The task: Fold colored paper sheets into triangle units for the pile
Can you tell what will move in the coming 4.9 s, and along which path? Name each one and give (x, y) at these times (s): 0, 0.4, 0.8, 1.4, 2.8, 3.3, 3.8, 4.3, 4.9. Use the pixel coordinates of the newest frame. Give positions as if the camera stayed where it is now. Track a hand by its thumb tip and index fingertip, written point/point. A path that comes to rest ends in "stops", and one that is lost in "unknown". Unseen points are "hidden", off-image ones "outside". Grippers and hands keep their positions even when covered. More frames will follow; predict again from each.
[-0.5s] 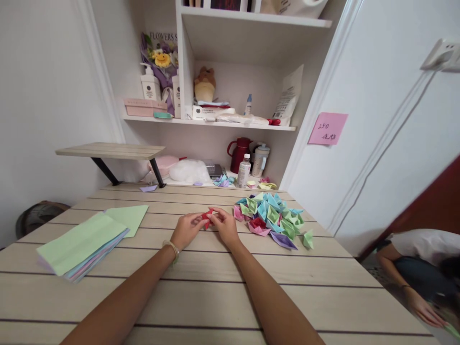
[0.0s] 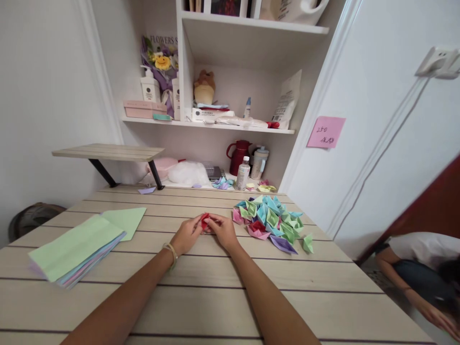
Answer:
red origami paper: (205, 221) (203, 221) (205, 225) (201, 226) (201, 216) (201, 214) (262, 200) (261, 204) (261, 204)
left hand: (203, 225)/(208, 216) (201, 223)/(201, 219) (205, 226)/(205, 218) (201, 220)/(202, 222) (203, 220)/(202, 221) (200, 217)/(200, 215) (203, 223)/(203, 223) stops
right hand: (206, 222)/(203, 217) (209, 223)/(205, 217) (209, 221)/(207, 215) (207, 225)/(205, 224) (206, 222)/(206, 220) (213, 217)/(213, 217) (265, 207)/(267, 203) (159, 233)/(152, 227) (103, 252)/(106, 257)

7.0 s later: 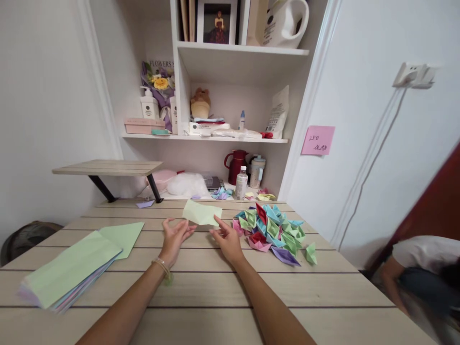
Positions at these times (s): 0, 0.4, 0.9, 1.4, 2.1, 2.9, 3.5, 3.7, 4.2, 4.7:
light green paper sheet: (202, 213) (200, 220) (201, 220) (203, 226) (205, 226) (208, 234) (207, 245) (206, 246) (206, 243) (208, 238)
left hand: (190, 225)/(178, 217) (198, 233)/(196, 221) (198, 231)/(191, 220) (198, 232)/(198, 225) (200, 232)/(197, 224) (200, 232)/(201, 236) (200, 231)/(202, 234) (202, 233)/(203, 233) (208, 244)/(205, 233) (205, 239)/(204, 232)
right hand: (213, 232)/(215, 219) (208, 239)/(207, 227) (212, 235)/(211, 227) (209, 241)/(215, 216) (211, 233)/(210, 234) (212, 234)/(212, 226) (211, 244)/(204, 242) (213, 239)/(208, 240) (209, 242)/(206, 233) (211, 238)/(210, 226)

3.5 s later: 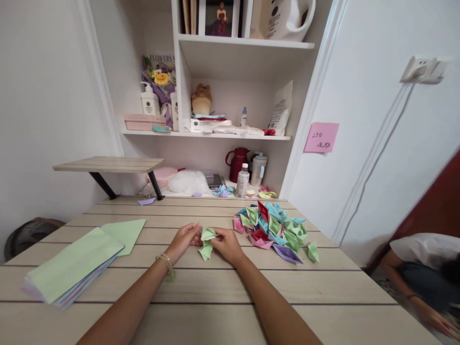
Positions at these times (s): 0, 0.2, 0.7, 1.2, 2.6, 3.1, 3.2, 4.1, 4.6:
light green paper sheet: (207, 241) (206, 243) (207, 239) (208, 234) (207, 234) (212, 233) (214, 235) (201, 239) (205, 232)
left hand: (201, 227)/(203, 231) (202, 230)/(204, 229) (208, 240)/(205, 229) (206, 235)/(205, 229) (202, 233)/(204, 223) (203, 235)/(204, 229) (203, 235)/(205, 230) (199, 229)/(197, 227) (199, 230)/(202, 227)
right hand: (211, 241)/(204, 239) (213, 236)/(208, 237) (210, 239)/(207, 230) (212, 235)/(211, 222) (215, 231)/(209, 222) (213, 232)/(213, 225) (214, 232)/(212, 226) (210, 240)/(206, 234) (212, 233)/(211, 229)

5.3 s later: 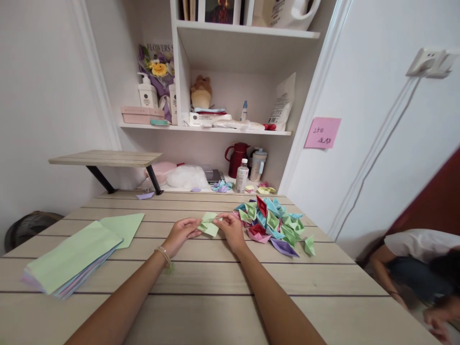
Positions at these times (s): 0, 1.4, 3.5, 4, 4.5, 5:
light green paper sheet: (209, 224) (204, 224) (203, 217) (207, 218) (210, 220) (212, 221)
left hand: (199, 225)/(201, 223) (202, 231)/(200, 220) (203, 219)/(193, 209) unknown

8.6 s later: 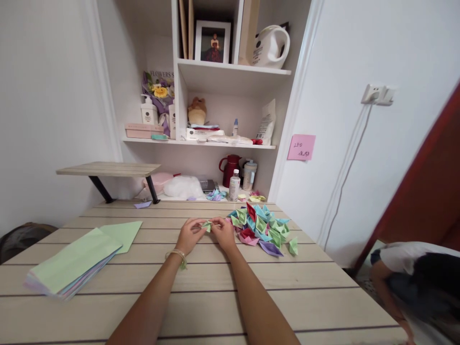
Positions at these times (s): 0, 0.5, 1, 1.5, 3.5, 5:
light green paper sheet: (206, 226) (205, 232) (202, 232) (195, 229) hidden hidden
light green paper sheet: (76, 259) (76, 259) (76, 259) (76, 259) (76, 259) (200, 224)
left hand: (205, 229)/(205, 224) (206, 232)/(205, 226) (202, 226)/(202, 227) (192, 220)/(192, 221) (199, 227)/(201, 225) unknown
right hand: (212, 226)/(209, 223) (208, 227)/(207, 223) (207, 228)/(206, 230) (198, 230)/(198, 231) (124, 266)/(121, 261) (210, 234)/(211, 235)

